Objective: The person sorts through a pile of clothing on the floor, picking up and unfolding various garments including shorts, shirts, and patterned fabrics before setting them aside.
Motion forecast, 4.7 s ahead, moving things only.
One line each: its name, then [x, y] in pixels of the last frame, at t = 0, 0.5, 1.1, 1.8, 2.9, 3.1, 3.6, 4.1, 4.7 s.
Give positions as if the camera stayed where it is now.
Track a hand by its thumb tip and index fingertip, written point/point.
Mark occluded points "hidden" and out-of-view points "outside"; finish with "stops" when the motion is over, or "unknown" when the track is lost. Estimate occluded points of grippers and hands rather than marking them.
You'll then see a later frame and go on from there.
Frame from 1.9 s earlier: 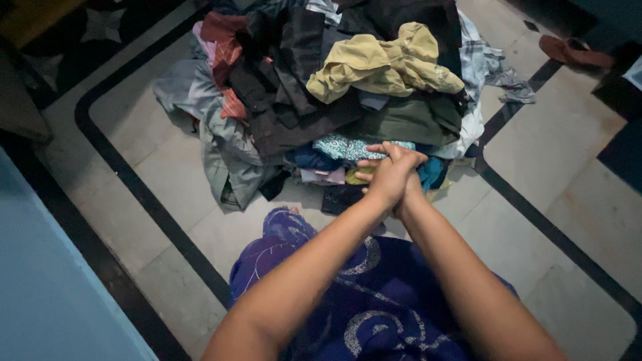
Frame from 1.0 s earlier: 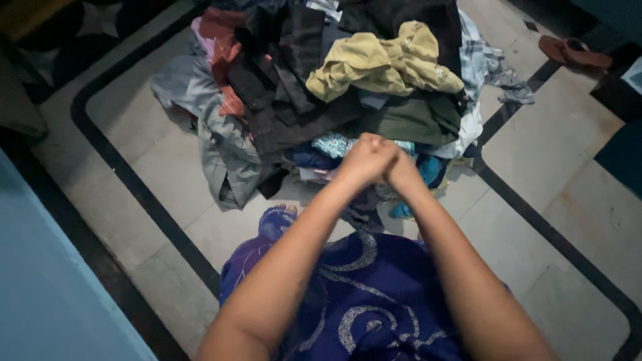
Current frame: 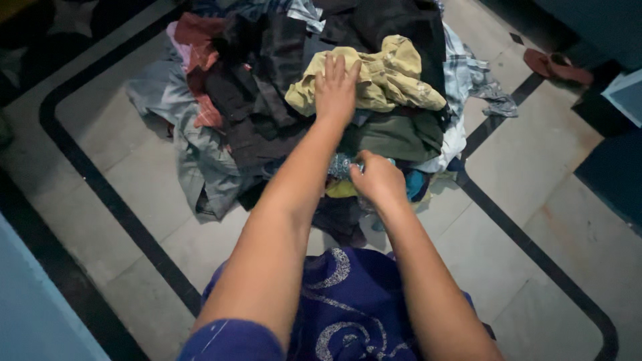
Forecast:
khaki yellow shorts: [369, 80] [368, 97] [369, 128] [376, 169] [385, 160] [370, 166] [371, 175] [405, 159] [362, 189]
left hand: [351, 82]/[355, 61] [331, 99]/[325, 98] [348, 135]/[344, 136] [258, 137]/[260, 123] [296, 134]/[290, 115] [300, 109]/[299, 96] [356, 167]/[347, 137] [326, 119]/[322, 118] [374, 154]/[362, 137]
right hand: [352, 167]/[359, 160] [361, 164]/[370, 146] [378, 156]/[376, 145] [454, 142]/[444, 140] [501, 135]/[503, 124] [452, 142]/[453, 133] [396, 122]/[401, 105] [486, 128]/[504, 114] [378, 129]/[388, 129]

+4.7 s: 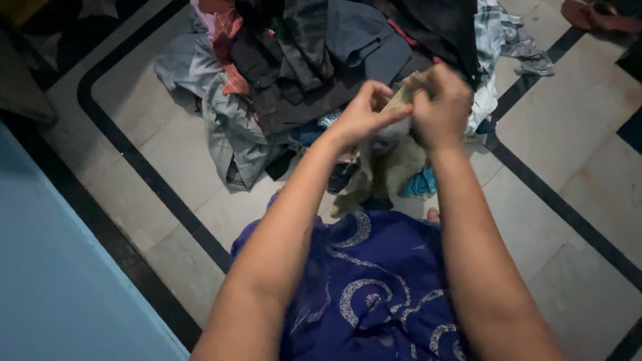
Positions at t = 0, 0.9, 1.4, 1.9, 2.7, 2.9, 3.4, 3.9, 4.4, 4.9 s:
khaki yellow shorts: [393, 145] [398, 137] [386, 105] [393, 122] [392, 136] [395, 138] [408, 121] [430, 110] [447, 111] [410, 123]
left hand: [405, 111]/[391, 97] [326, 86]/[337, 90] [378, 85]/[385, 81] [380, 88]/[394, 89] [392, 90]/[406, 91] [395, 99]/[403, 92] [351, 116]/[354, 110] [369, 112]/[380, 104] [404, 139]/[399, 123] [345, 100]/[352, 82]
right hand: [410, 85]/[420, 84] [491, 107]/[496, 105] [409, 84]/[412, 89] [414, 78]/[413, 82] [418, 97]/[414, 56] [426, 96]/[420, 85] [457, 78]/[457, 67] [488, 63]/[512, 51] [497, 70]/[502, 61] [501, 92]/[477, 77]

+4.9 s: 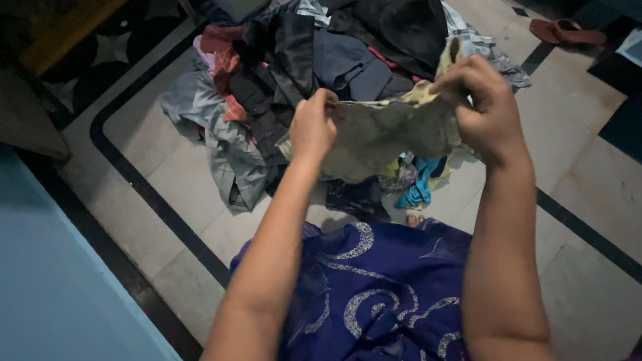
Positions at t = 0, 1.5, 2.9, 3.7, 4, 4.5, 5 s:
khaki yellow shorts: [386, 135] [423, 149] [513, 197] stops
left hand: [326, 117]/[332, 101] [403, 138]/[416, 121] [405, 158]/[407, 149] [381, 161]/[375, 145] [377, 151]/[373, 142] [363, 108]/[356, 113] [367, 71]/[359, 84]
right hand: [465, 103]/[441, 90] [418, 161]/[416, 111] [439, 243]/[450, 235] [399, 139]/[405, 128] [375, 135]/[382, 124] [375, 122]/[378, 111] [384, 122]/[384, 112]

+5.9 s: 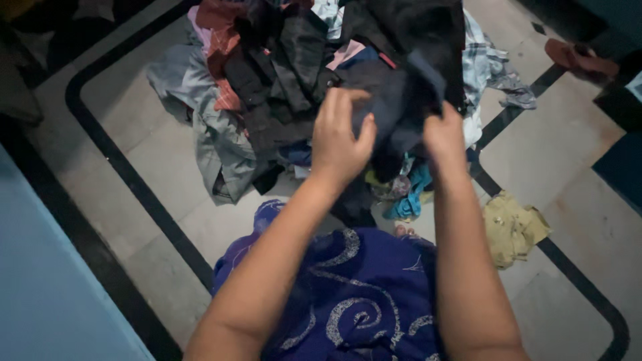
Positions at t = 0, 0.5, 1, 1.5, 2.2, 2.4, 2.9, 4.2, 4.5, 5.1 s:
navy blue shorts: [393, 105] [397, 85] [331, 103] [370, 124] [416, 144] [417, 144] [443, 136] [399, 148] [397, 124] [373, 80]
left hand: [371, 121]/[364, 95] [360, 142]/[351, 125] [361, 103]/[361, 91] [357, 142]/[348, 110] [428, 222]/[384, 174] [410, 204]/[379, 166] [367, 135]/[369, 110] [323, 96]/[319, 73] [330, 79]/[322, 63] [378, 85]/[354, 60]
right hand: [425, 107]/[423, 101] [442, 102]/[435, 93] [407, 130]/[426, 85] [432, 119]/[433, 104] [491, 102]/[496, 97] [493, 103]/[497, 99] [521, 99]/[516, 106] [508, 114]/[504, 110] [465, 94]/[471, 98] [354, 130]/[367, 85]

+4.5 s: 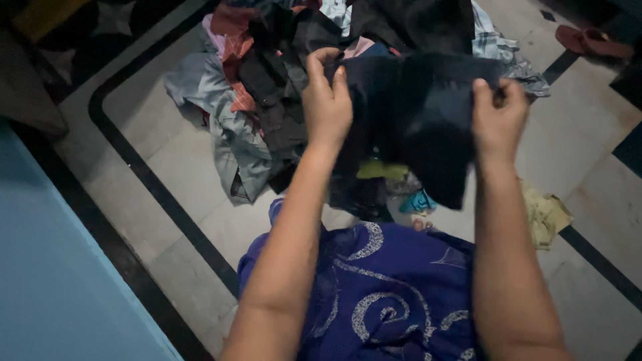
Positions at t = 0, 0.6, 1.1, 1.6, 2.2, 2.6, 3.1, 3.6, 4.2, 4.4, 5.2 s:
navy blue shorts: [411, 115] [387, 71] [429, 101] [419, 113] [305, 137] [256, 209] [144, 191] [144, 218] stops
black garment: [306, 35] [306, 35] [306, 35] [306, 35] [306, 35] [306, 35] [306, 35] [306, 35] [306, 35] [306, 35] [317, 69]
left hand: [342, 74]/[334, 58] [391, 78]/[367, 54] [411, 101]/[407, 75] [376, 144]/[381, 107] [229, 179]/[214, 153] [193, 266]/[186, 252] [144, 250]/[129, 244] [254, 254]/[246, 246] [325, 191]/[324, 182] [342, 158]/[338, 142] [366, 101]/[354, 77]
right hand: [479, 84]/[484, 88] [368, 123]/[381, 77] [457, 78]/[422, 91] [454, 93]/[448, 87] [371, 103]/[376, 104] [289, 179]/[287, 166] [206, 149]/[206, 123] [284, 201]/[277, 189] [358, 155]/[355, 148] [367, 143]/[366, 138] [359, 142]/[360, 134]

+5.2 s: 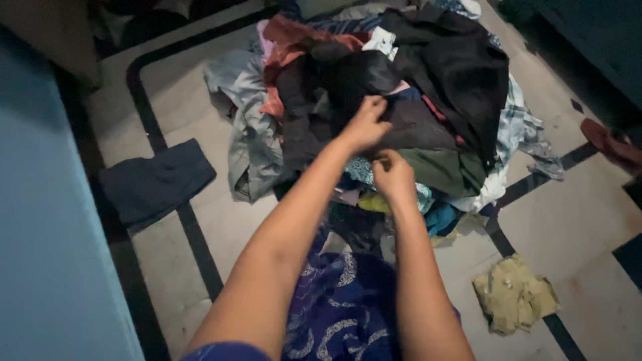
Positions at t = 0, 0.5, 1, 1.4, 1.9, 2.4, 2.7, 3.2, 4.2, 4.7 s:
black garment: [356, 80] [375, 120] [425, 158] [422, 184] [408, 188] [381, 132] [378, 146] [391, 162] [421, 173] [441, 183]
left hand: [389, 127]/[384, 102] [426, 183]/[428, 155] [358, 160]/[359, 137] [367, 127]/[367, 119] [408, 156]/[403, 133] [367, 106]/[366, 98] [360, 104]/[362, 108] [388, 130]/[398, 116] [405, 178]/[418, 152] [402, 187]/[401, 165]
right hand: [373, 163]/[376, 155] [432, 156]/[430, 159] [492, 169]/[480, 150] [519, 175]/[529, 178] [433, 145]/[434, 142] [374, 181]/[372, 168] [418, 149]/[421, 136] [433, 135]/[435, 129] [452, 142]/[444, 154] [503, 142]/[490, 148]

